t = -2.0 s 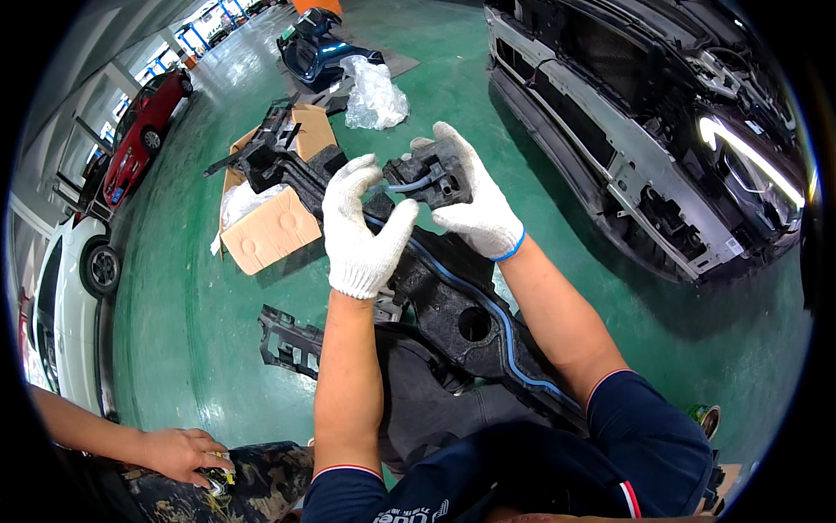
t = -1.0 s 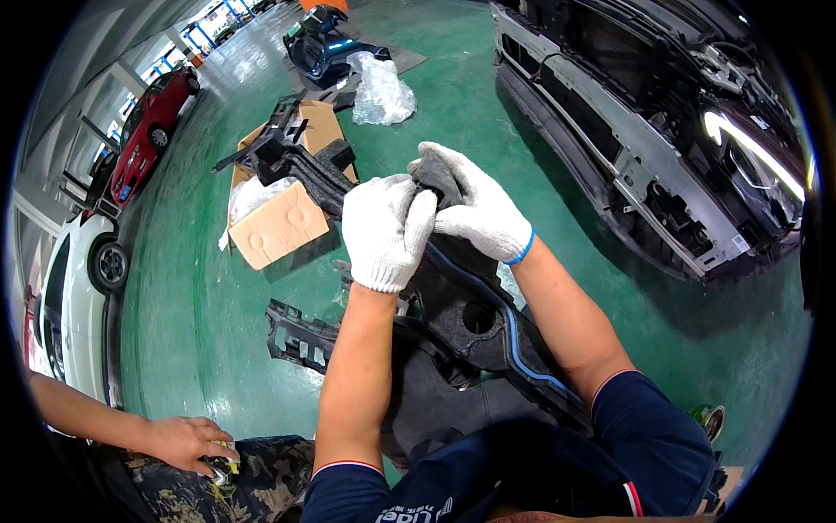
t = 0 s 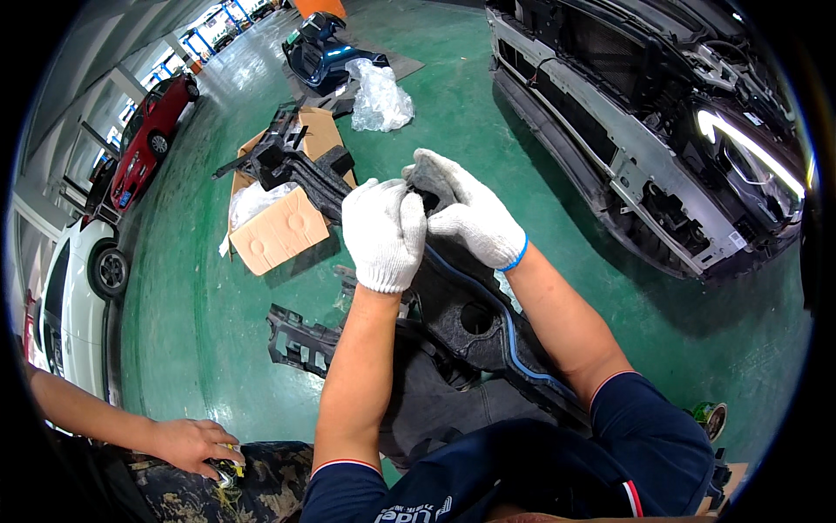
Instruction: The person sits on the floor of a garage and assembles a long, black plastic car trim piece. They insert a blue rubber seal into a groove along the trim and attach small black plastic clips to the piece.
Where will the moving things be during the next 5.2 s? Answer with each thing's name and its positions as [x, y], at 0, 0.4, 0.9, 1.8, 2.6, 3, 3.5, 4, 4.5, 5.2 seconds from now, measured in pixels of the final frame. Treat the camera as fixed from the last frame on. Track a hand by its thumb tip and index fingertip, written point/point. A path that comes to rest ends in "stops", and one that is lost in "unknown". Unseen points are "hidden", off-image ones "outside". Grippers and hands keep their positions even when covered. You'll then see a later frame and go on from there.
long black foam trim piece: [466, 310] [466, 310] [466, 310] [466, 310] [466, 310] [466, 310] [466, 310] [466, 310] [491, 290] [484, 299]
blue rubber seal tube: [507, 316] [507, 319] [514, 322] [465, 259] [508, 300] [510, 300] [512, 301] [512, 298] [506, 300] [479, 298]
small black foam block: [431, 184] [424, 186] [442, 167] [440, 172] [450, 170] [491, 185] [518, 248] [518, 267] hidden hidden
small black plastic clip: hidden hidden [434, 183] [434, 183] [433, 186] [366, 179] [307, 172] [304, 155] [292, 122] [303, 130]
left hand: [416, 202]/[407, 186] [409, 199]/[401, 188] [440, 202]/[426, 180] [443, 202]/[424, 179] [434, 199]/[419, 181] [365, 189]/[359, 172] [302, 182]/[300, 163] [295, 168]/[290, 150] [286, 105]/[287, 102] [297, 132]/[297, 129]
right hand: [432, 219]/[418, 154] [431, 221]/[414, 155] [444, 182]/[439, 140] [447, 191]/[450, 148] [473, 167]/[469, 144] [504, 176]/[505, 161] [519, 233]/[519, 227] [528, 237]/[536, 227] [476, 247]/[488, 228] [475, 317]/[500, 269]

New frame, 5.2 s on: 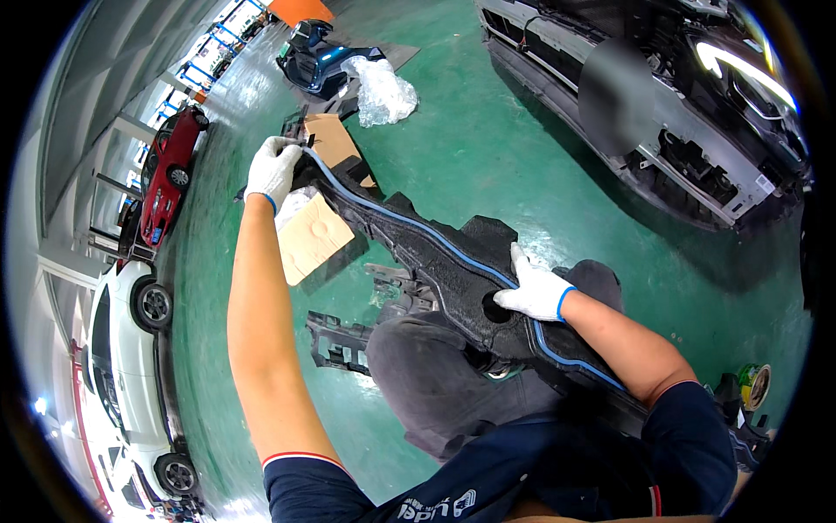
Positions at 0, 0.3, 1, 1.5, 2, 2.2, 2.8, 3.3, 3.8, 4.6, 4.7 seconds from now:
long black foam trim piece: [483, 290] [456, 274] [519, 322] [540, 301] [551, 287] [545, 289] [551, 310] [542, 293] [509, 344] [523, 349] [525, 349]
blue rubber seal tube: [503, 278] [485, 266] [546, 329] [549, 287] [569, 290] [566, 292] [576, 308] hidden hidden hidden hidden
small black plastic clip: [298, 144] [263, 159] [299, 193] [347, 237] [344, 278] [347, 282] [385, 287] [376, 321] [366, 323] stops
left hand: [292, 147]/[292, 144] [260, 157]/[260, 156] [269, 222]/[264, 219] [348, 250]/[333, 235] [353, 292]/[336, 274] [366, 305]/[332, 276] [395, 329]/[327, 289] [404, 334]/[335, 291] [400, 342]/[322, 303] [397, 334]/[333, 298] [397, 332]/[333, 297]
right hand: [498, 301]/[520, 246] [477, 285]/[505, 222] [498, 302]/[502, 243] [580, 302]/[579, 256] [388, 301]/[365, 258] [380, 291]/[363, 267] [406, 282]/[389, 277] [391, 302]/[377, 300] [384, 306]/[379, 294] stops

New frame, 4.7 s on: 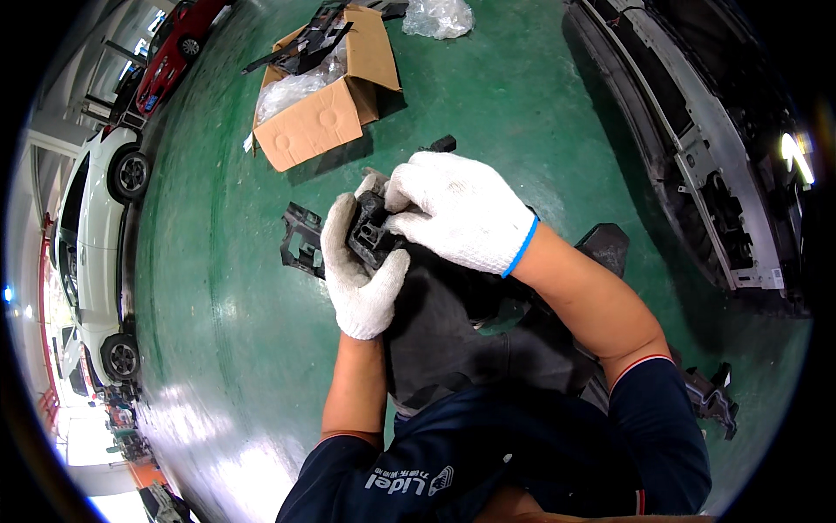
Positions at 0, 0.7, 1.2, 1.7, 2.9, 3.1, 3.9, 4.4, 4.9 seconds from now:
long black foam trim piece: [562, 327] [582, 332] [606, 335] [600, 320] [597, 314] [600, 310] [581, 312] [602, 264] [595, 267]
blue rubber seal tube: hidden hidden hidden [617, 307] [623, 303] [615, 292] hidden hidden [615, 282]
small black plastic clip: [372, 235] [380, 230] hidden hidden hidden hidden [392, 230] [400, 231] [395, 236]
left hand: [407, 257]/[339, 193] [413, 257]/[346, 184] [415, 258]/[353, 187] [409, 260]/[348, 186] [429, 247]/[384, 202] [434, 249]/[397, 213] [424, 250]/[405, 213] [433, 253]/[400, 199] [440, 253]/[413, 212]
right hand: [400, 223]/[407, 209] [409, 235]/[407, 210] [404, 242]/[395, 231] [403, 238]/[391, 232] [415, 228]/[410, 218] [422, 230]/[412, 225] [445, 215]/[424, 198] [435, 243]/[424, 209] [416, 247]/[415, 230]

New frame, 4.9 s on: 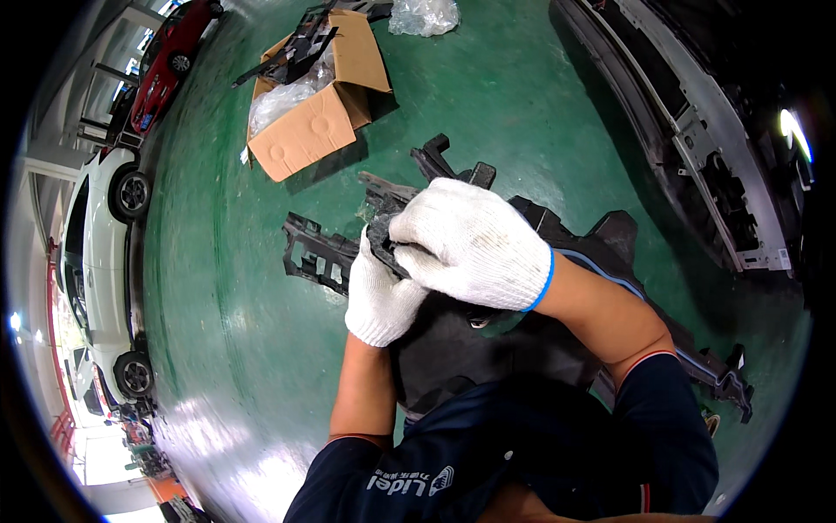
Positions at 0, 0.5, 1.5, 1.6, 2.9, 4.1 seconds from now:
long black foam trim piece: [594, 261] [570, 278] [560, 277] [559, 278] [617, 302] [619, 281]
blue rubber seal tube: [614, 278] [544, 247] [510, 267] [509, 268] [648, 294] [636, 286]
small black plastic clip: [387, 244] [384, 248] [381, 251] [379, 250] [383, 279] [383, 293]
left hand: [435, 257]/[405, 218] [422, 260]/[392, 210] [423, 269]/[384, 208] [422, 267]/[381, 207] [414, 245]/[408, 235] [424, 259]/[411, 245]
right hand: [407, 255]/[406, 237] [476, 191]/[469, 153] [430, 224]/[440, 203] [428, 224]/[440, 203] [478, 278]/[477, 256] [482, 268]/[476, 239]

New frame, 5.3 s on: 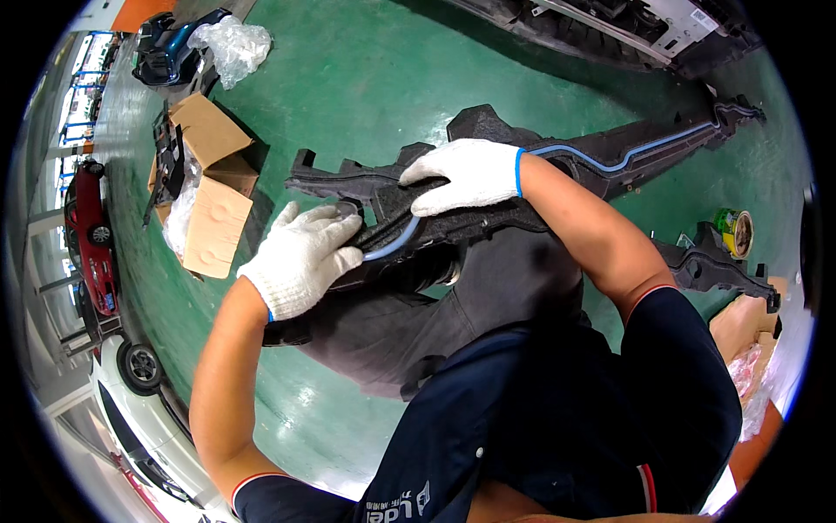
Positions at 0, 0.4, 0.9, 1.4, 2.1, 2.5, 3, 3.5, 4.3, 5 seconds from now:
long black foam trim piece: [549, 160] [538, 166] [540, 174] [531, 180] [537, 178] [547, 171] [556, 172] [556, 168] [525, 193] [531, 226]
blue rubber seal tube: [564, 149] [550, 150] [553, 150] [547, 149] [551, 148] [558, 149] [561, 149] [562, 148] [535, 171] [533, 204]
left hand: [356, 253]/[350, 219] [348, 257]/[351, 229] [351, 252]/[354, 227] [333, 261]/[349, 221] [373, 242]/[363, 231] [389, 231]/[368, 237] [398, 226]/[366, 235] [409, 216]/[377, 200] [384, 243]/[360, 211] [406, 284]/[378, 250]
right hand: [417, 212]/[409, 176] [409, 224]/[410, 184] [421, 239]/[415, 218] [401, 227]/[397, 219] [398, 228]/[393, 217] [427, 205]/[411, 200] [449, 194]/[433, 187] [457, 197]/[438, 197] [423, 234]/[408, 217] [438, 284]/[420, 269]

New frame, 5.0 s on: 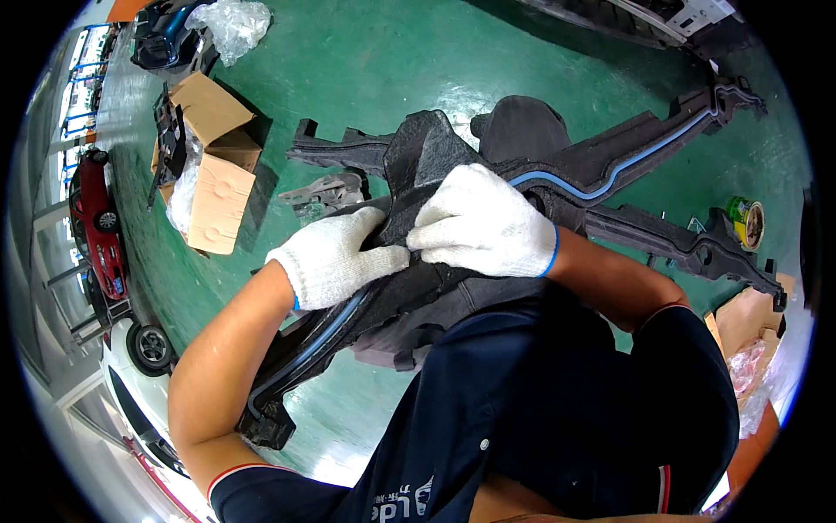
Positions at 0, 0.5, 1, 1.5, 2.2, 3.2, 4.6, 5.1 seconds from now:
long black foam trim piece: [536, 199] [547, 189] [536, 198] [556, 186] [538, 229] [527, 209] [531, 194] [533, 180]
blue rubber seal tube: [538, 175] [541, 173] [574, 191] [591, 191] [611, 189] [521, 182] [556, 179] [558, 166]
left hand: [404, 258]/[376, 222] [416, 245]/[377, 225] [434, 239]/[376, 215] [450, 234]/[377, 169] [467, 228]/[387, 161] [396, 279]/[372, 215] [292, 372]/[276, 347] [265, 356]/[247, 319]
right hand: [437, 258]/[418, 242] [465, 238]/[444, 229] [479, 226]/[466, 210] [488, 222]/[487, 205] [491, 214]/[499, 133] [539, 181]/[508, 141] [625, 182]/[637, 187] [592, 180]/[599, 170]

